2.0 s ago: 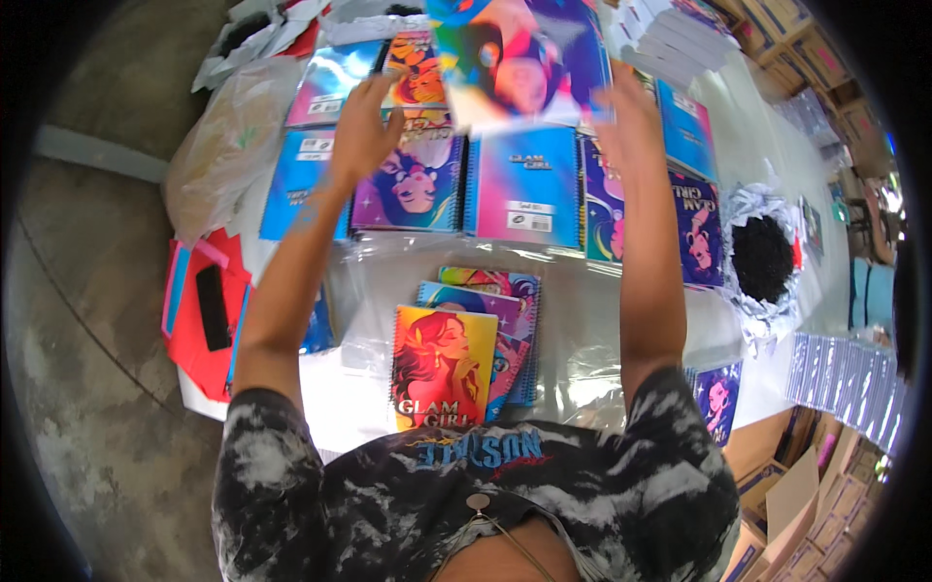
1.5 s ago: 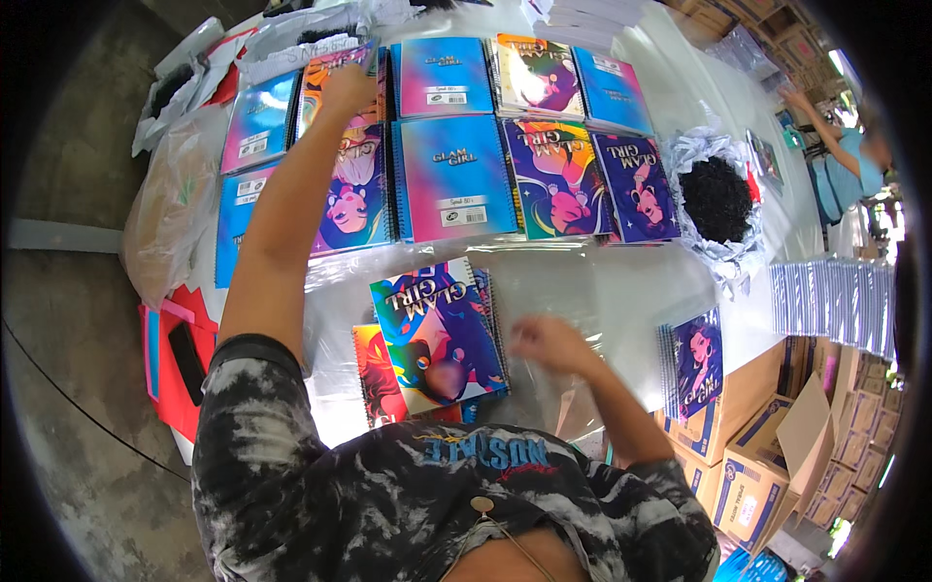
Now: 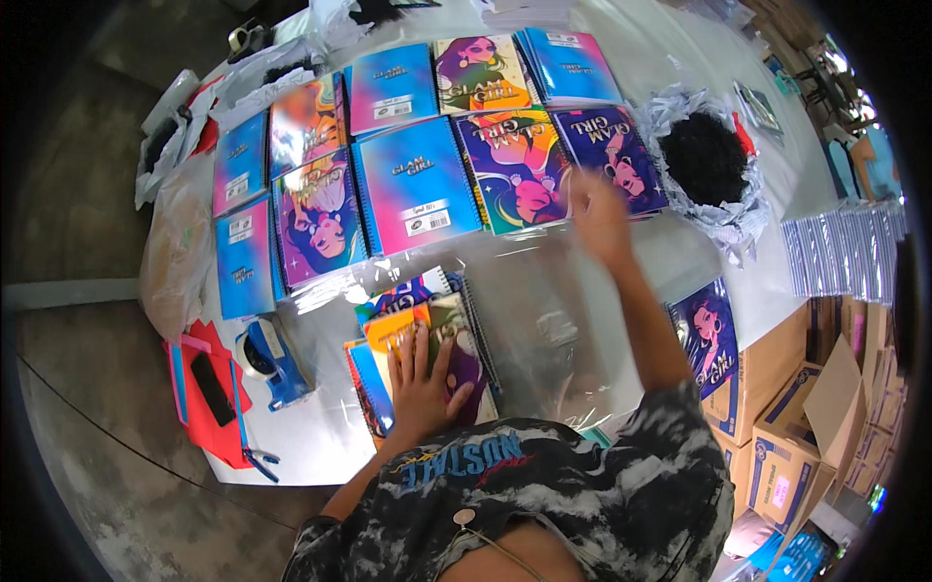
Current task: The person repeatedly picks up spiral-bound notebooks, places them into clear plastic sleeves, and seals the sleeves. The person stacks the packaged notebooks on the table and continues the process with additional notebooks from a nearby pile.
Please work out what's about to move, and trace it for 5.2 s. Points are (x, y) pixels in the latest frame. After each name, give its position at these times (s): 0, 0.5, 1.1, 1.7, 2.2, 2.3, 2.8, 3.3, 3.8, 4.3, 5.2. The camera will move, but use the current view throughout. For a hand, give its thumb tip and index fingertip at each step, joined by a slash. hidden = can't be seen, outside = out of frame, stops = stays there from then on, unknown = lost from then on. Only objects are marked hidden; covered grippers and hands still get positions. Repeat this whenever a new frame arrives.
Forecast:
stack of spiral notebooks: (422, 356) (422, 356) (418, 376) (416, 365) (418, 364) (414, 371) (426, 418) (437, 420) (450, 365) (462, 392) (417, 358)
clear plastic sleeve: (539, 327) (539, 327) (539, 327) (539, 327) (539, 327) (539, 327) (539, 327) (539, 327) (539, 327) (539, 327) (447, 368)
cream and green Glam Girl notebook: (449, 361) (443, 382) (454, 417) hidden hidden hidden hidden hidden hidden hidden hidden
rainbow-haired Glam Girl notebook: (517, 169) (540, 113) (406, 343) (406, 355) (408, 363) (404, 375) hidden hidden hidden hidden hidden
left hand: (472, 390)/(452, 344) (429, 402)/(404, 363) (326, 364)/(325, 334) (379, 387)/(349, 374) (399, 372)/(370, 348) (387, 386)/(363, 357) (402, 452)/(346, 381) (410, 449)/(355, 371) (441, 405)/(421, 374) (413, 381)/(412, 360) (346, 356)/(323, 354)
right hand: (566, 201)/(570, 196) (568, 120)/(561, 113) (458, 354)/(463, 319) (467, 357)/(498, 313) (434, 369)/(440, 334) (433, 397)/(450, 341) (460, 434)/(473, 358) (481, 449)/(478, 353) (461, 398)/(477, 351) (487, 376)/(482, 347) (543, 326)/(558, 311)

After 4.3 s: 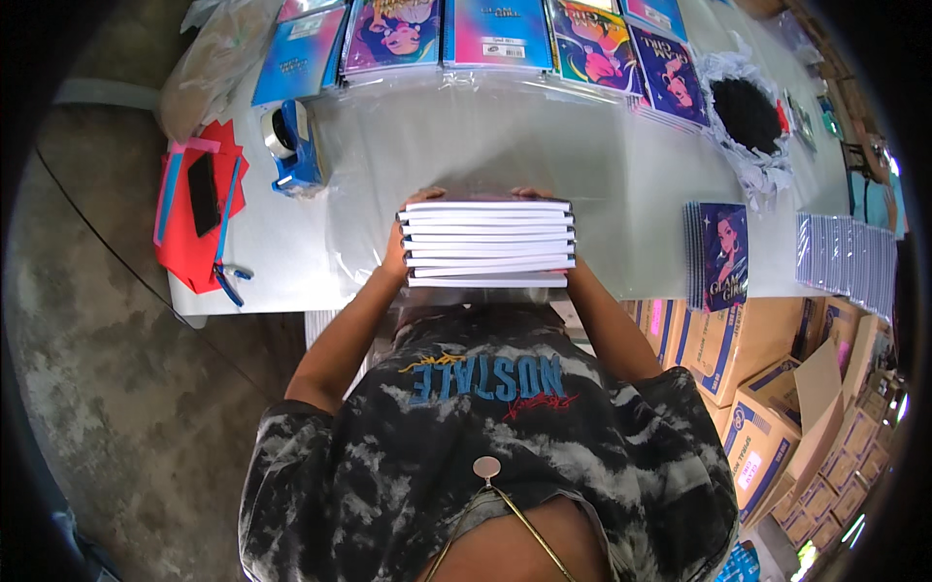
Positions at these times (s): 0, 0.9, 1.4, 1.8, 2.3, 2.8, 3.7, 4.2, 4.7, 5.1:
stack of spiral notebooks: (488, 243) (462, 174) (462, 174) (462, 174) (469, 178) (472, 176) (474, 175) (477, 176) (492, 164) (495, 157)
clear plastic sleeve: (473, 167) (479, 211) (481, 205) (470, 199) (469, 191) (472, 192) (472, 194) (475, 191) (493, 174) (495, 171)
left hand: (434, 225)/(437, 205) (370, 178)/(344, 173) (367, 183)/(367, 191) (393, 189)/(379, 199) (476, 220)/(473, 155) (443, 202)/(438, 158) (244, 188)/(250, 188) (431, 151)/(409, 139) (417, 127)/(432, 120) (372, 135)/(359, 78)
right hand: (521, 227)/(519, 199) (583, 193)/(600, 184) (597, 172)/(593, 175) (543, 182)/(550, 194) (477, 187)/(470, 190) (463, 198)/(472, 207) (474, 195)/(472, 111) (510, 159)/(574, 133) (553, 130)/(534, 124) (545, 163)/(599, 100)

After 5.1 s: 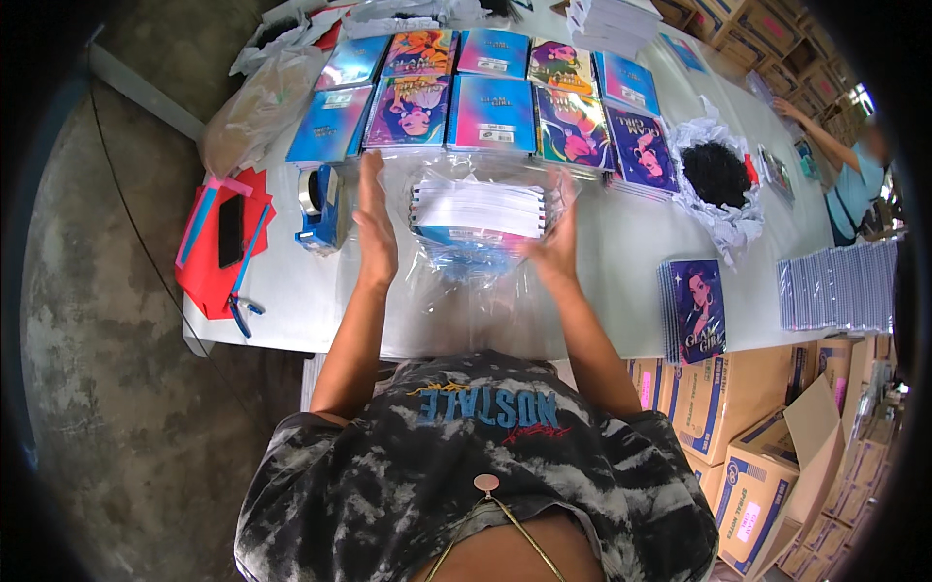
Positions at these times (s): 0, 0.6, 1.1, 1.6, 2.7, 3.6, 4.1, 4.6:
clear plastic sleeve: (478, 233) (474, 218) (486, 218) (462, 232) (459, 230) (462, 201) (461, 209) (465, 215)
left hand: (381, 192)/(376, 149) (497, 247)/(479, 193) (485, 195)/(488, 167) (282, 224)/(265, 221) (465, 270)/(461, 294) (418, 178)/(398, 196) (425, 239)/(398, 202) (490, 247)/(456, 197)
right hand: (517, 224)/(563, 170) (494, 223)/(523, 187) (492, 224)/(489, 201) (480, 234)/(478, 237) (462, 238)/(462, 183) (495, 185)/(510, 187) (486, 220)/(528, 174) (477, 246)/(481, 206)

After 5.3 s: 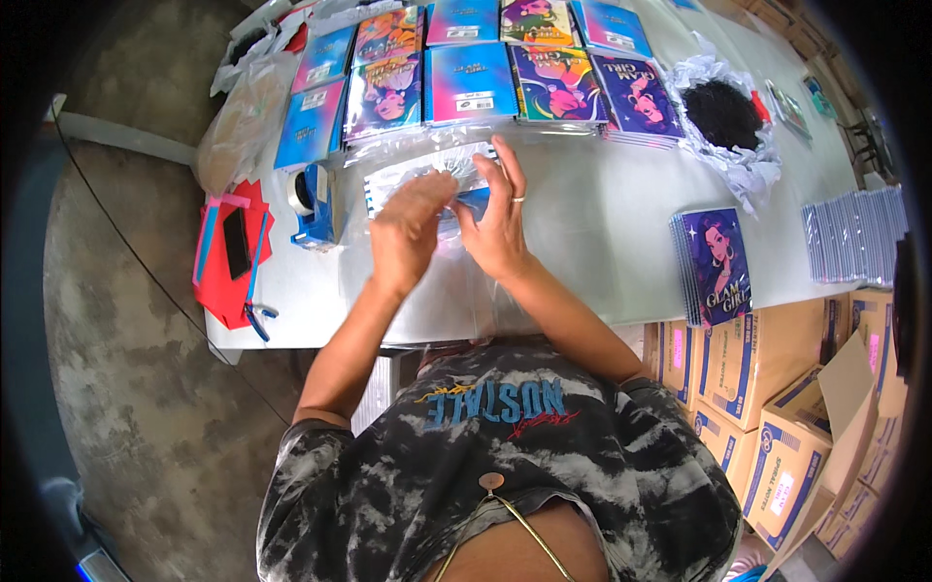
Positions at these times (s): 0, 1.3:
clear plastic sleeve: (433, 182) (445, 202)
left hand: (439, 201)/(451, 182) (283, 204)/(311, 205)
right hand: (468, 187)/(477, 159) (467, 210)/(468, 221)

